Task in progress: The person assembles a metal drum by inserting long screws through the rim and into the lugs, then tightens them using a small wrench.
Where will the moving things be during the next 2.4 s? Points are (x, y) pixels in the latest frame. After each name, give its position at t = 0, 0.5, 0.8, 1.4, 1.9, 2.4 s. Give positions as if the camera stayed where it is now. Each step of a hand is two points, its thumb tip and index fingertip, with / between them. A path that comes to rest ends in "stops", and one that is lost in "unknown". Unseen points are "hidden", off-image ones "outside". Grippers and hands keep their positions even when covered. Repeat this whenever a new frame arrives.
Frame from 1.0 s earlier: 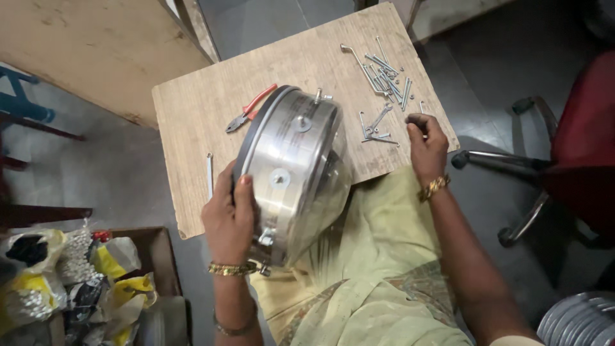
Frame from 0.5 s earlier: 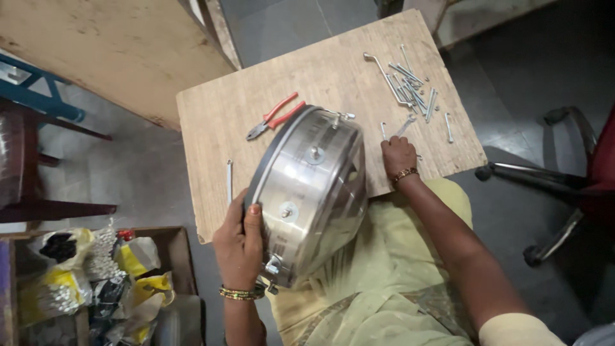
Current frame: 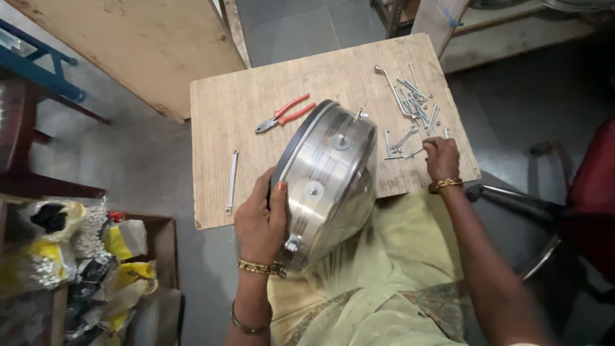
metal drum: (324, 185) (320, 191) (320, 196) (313, 198) (317, 197) (321, 195)
small silver wrench: (415, 153) (379, 172) (331, 192) (309, 188) (344, 184) (330, 189)
right hand: (425, 145)/(427, 143) (410, 154)/(404, 150) (343, 177)/(342, 167) (305, 178)/(309, 163) (373, 186)/(371, 176) (340, 196)/(345, 186)

